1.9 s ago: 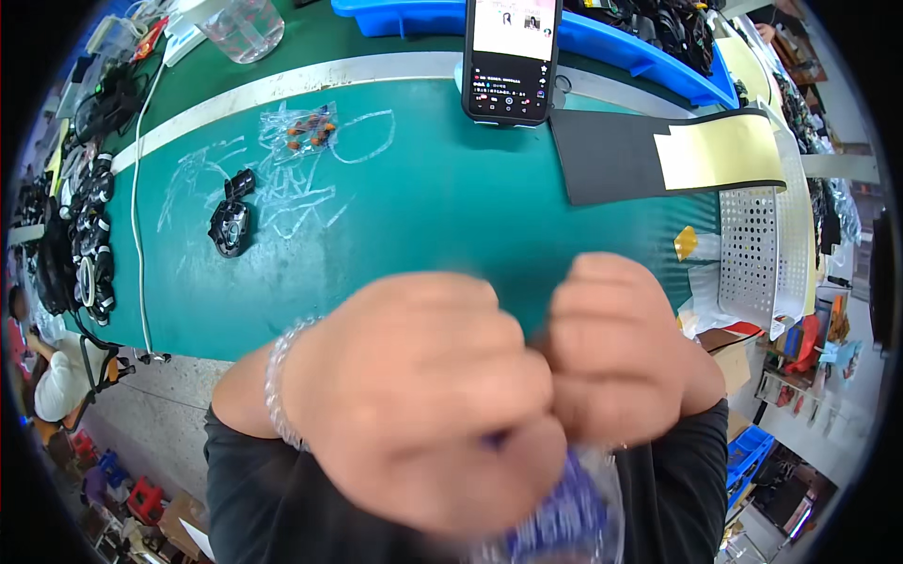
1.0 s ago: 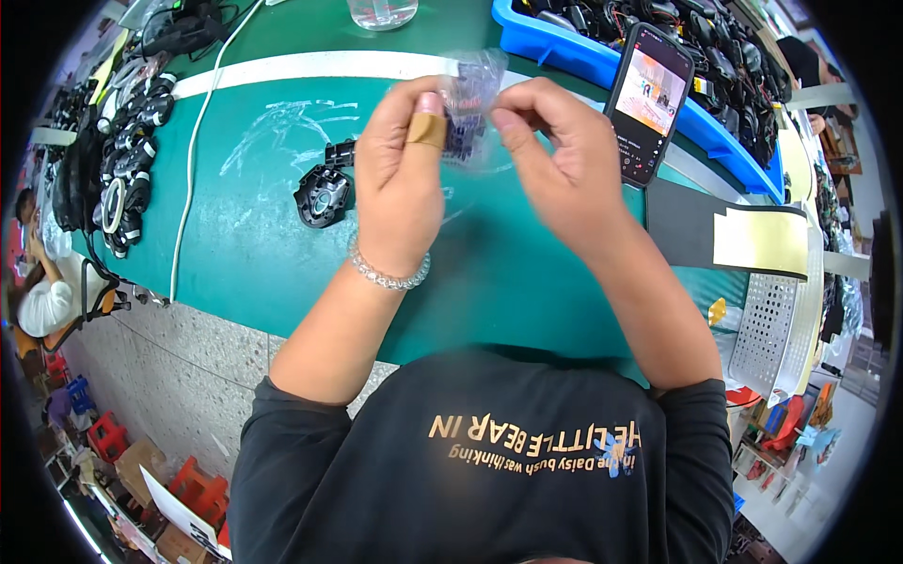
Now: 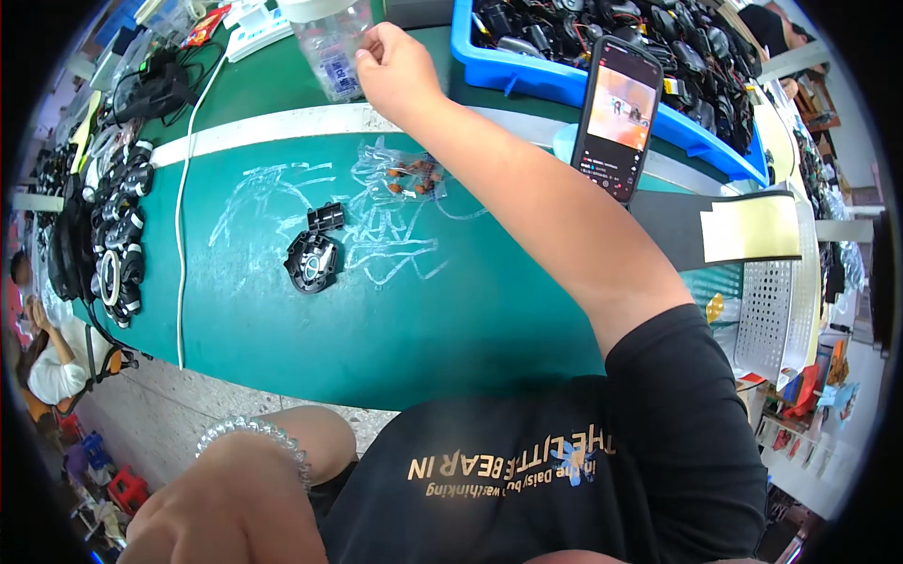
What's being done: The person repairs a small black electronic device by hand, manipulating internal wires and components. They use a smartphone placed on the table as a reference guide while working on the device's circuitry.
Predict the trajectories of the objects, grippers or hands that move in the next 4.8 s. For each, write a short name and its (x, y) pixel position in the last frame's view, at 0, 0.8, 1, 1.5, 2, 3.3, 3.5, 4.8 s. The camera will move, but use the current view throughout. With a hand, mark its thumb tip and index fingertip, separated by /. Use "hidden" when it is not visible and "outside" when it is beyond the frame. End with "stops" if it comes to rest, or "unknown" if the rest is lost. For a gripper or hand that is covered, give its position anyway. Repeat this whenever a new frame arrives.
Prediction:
black electronic device with wired parts: hidden (708, 37) (698, 35) (770, 181) (668, 303) (615, 277) (617, 274) (630, 287)
right hand: (356, 58)/(366, 49) (715, 56)/(720, 25) (704, 57)/(690, 22) (813, 162)/(776, 123) (697, 327)/(691, 260) (628, 284)/(635, 237) (631, 287)/(636, 238) (659, 274)/(670, 256)

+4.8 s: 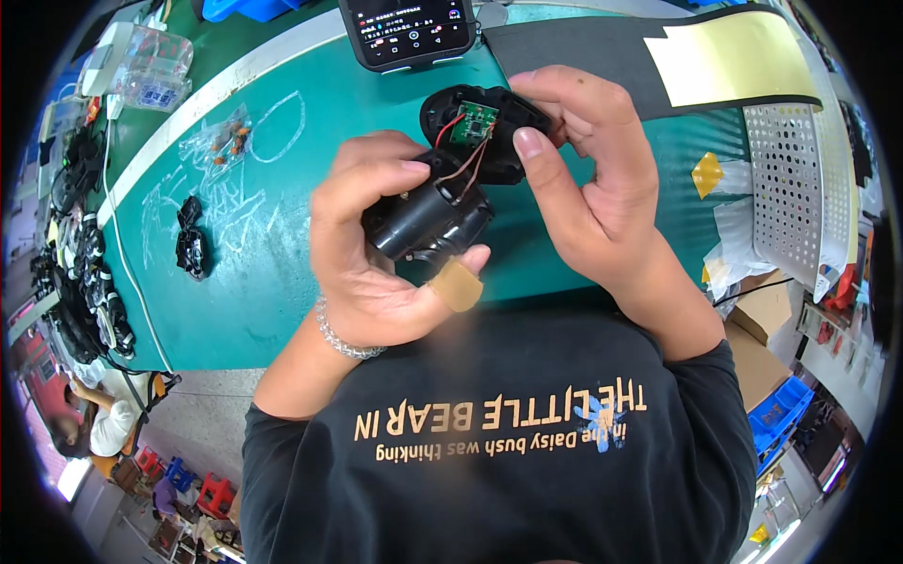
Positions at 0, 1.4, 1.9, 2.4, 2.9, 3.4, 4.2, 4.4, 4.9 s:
black electronic device with wired parts: (457, 169) (463, 178) (447, 155) (444, 151) (436, 151) (416, 155) (430, 197) (435, 221) (423, 192)
left hand: (481, 255)/(414, 161) (485, 248)/(480, 192) (484, 236)/(447, 167) (484, 233)/(435, 165) (469, 226)/(426, 144) (469, 213)/(371, 137) (431, 186)/(463, 140) (448, 210)/(472, 155) (422, 176)/(430, 141)
right hand: (527, 133)/(522, 95) (518, 149)/(501, 130) (512, 137)/(514, 112) (497, 139)/(500, 115) (485, 102)/(472, 82) (444, 113)/(411, 77) (457, 152)/(424, 136) (459, 180)/(437, 155) (463, 160)/(457, 145)

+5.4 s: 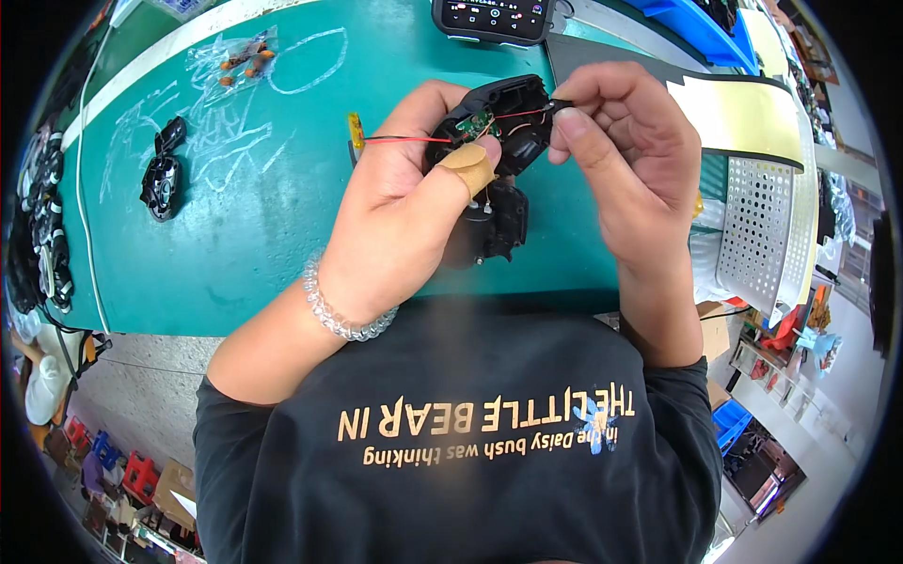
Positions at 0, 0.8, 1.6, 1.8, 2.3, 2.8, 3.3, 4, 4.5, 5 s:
black electronic device with wired parts: (497, 152) (485, 150) (484, 141) (485, 140) (497, 151) (501, 153) (501, 156) stops
left hand: (489, 144)/(478, 92) (468, 130)/(471, 93) (476, 152)/(465, 97) (473, 153)/(465, 102) (494, 161)/(488, 112) (497, 159)/(497, 118) (499, 161)/(497, 122) (500, 162)/(503, 131) (504, 170)/(504, 140) (500, 169)/(503, 125)
right hand: (559, 116)/(559, 98) (589, 160)/(592, 143) (534, 168)/(530, 161) (534, 177)/(534, 156) (550, 150)/(563, 122) (557, 136)/(564, 119) (544, 137)/(561, 119) (553, 142)/(566, 131) (557, 146)/(570, 137) (547, 137)/(552, 130)

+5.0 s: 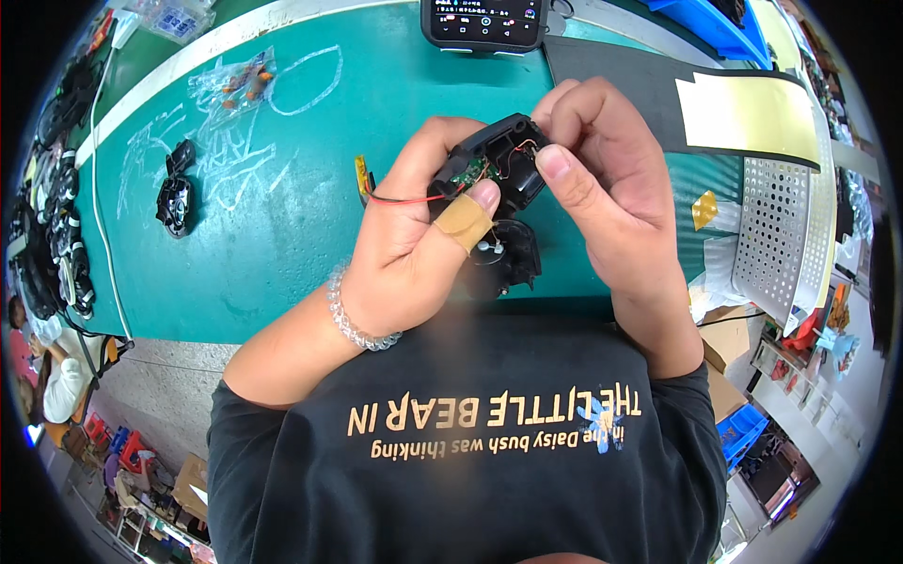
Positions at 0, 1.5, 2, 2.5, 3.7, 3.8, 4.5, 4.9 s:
black electronic device with wired parts: (498, 180) (485, 181) (501, 194) (485, 148) (517, 220) (516, 219) (493, 188) (474, 160)
left hand: (493, 189)/(498, 141) (479, 175)/(470, 141) (491, 199)/(475, 173) (487, 145)/(476, 126) (511, 210)/(522, 183) (511, 208)/(522, 183) (496, 166)/(503, 142) (471, 158)/(464, 114)
right hand: (539, 155)/(546, 145) (492, 151)/(519, 138) (532, 175)/(516, 159) (522, 142)/(532, 141) (564, 174)/(555, 122) (566, 176)/(559, 125) (580, 185)/(567, 162) (552, 108)/(540, 81)

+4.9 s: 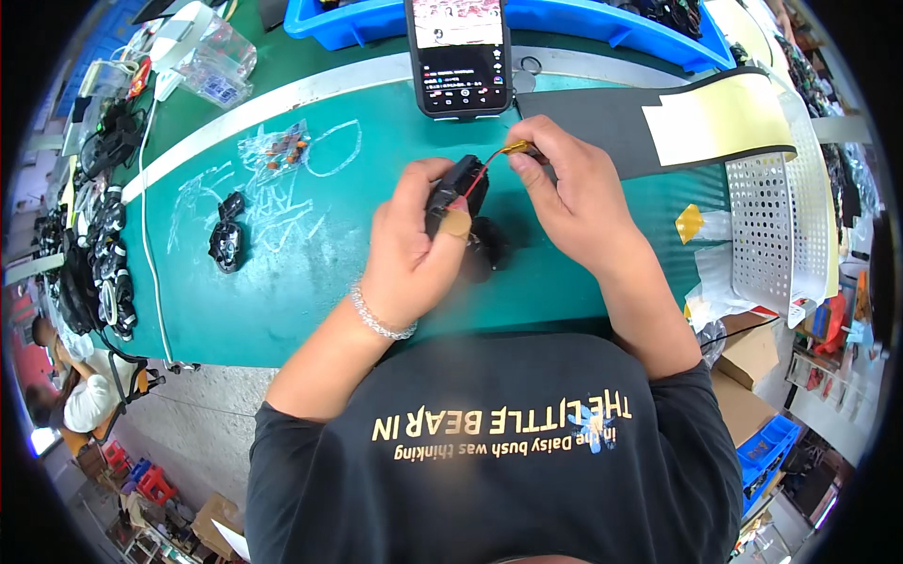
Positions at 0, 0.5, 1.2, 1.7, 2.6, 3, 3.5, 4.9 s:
black electronic device with wired parts: (464, 206) (492, 222) (477, 214) (484, 200) (477, 192) (477, 201) (472, 194) (461, 188)
left hand: (461, 204)/(453, 170) (481, 224)/(478, 173) (483, 204)/(474, 178) (482, 194)/(486, 178) (467, 187)/(463, 186) (469, 191)/(464, 193) (467, 180)/(475, 175) (457, 165)/(468, 168)
right hand: (522, 156)/(510, 136) (498, 192)/(491, 168) (467, 203)/(493, 170) (517, 149)/(503, 138) (487, 160)/(499, 153) (481, 158)/(512, 135) (488, 167)/(477, 147) (465, 145)/(467, 136)

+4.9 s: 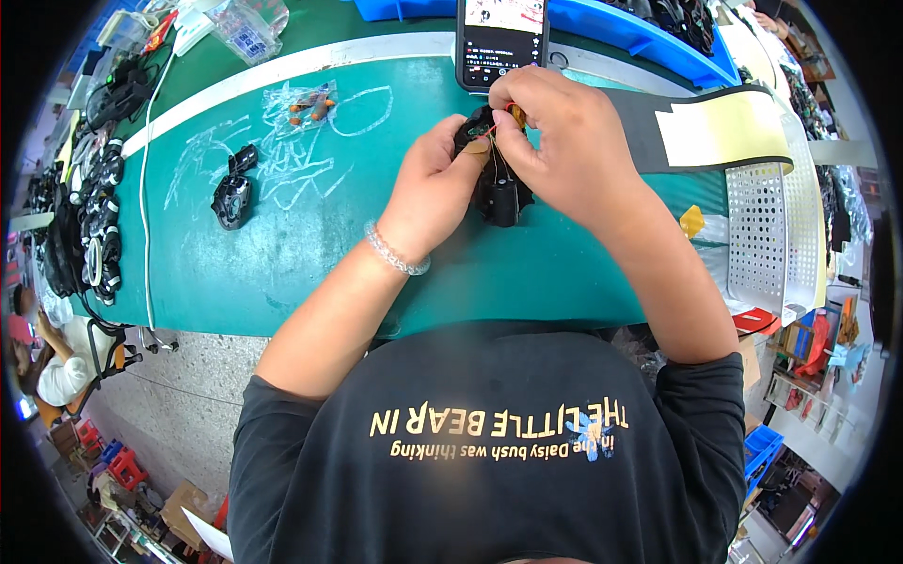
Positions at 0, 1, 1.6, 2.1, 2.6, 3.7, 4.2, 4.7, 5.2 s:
right hand: (504, 116)/(508, 107) (521, 95)/(504, 74) (516, 117)/(488, 92) (492, 123)/(486, 97) (475, 98)/(485, 72) (496, 117)/(512, 100) (512, 134)/(518, 115) (515, 132)/(516, 118) (513, 140)/(512, 127)

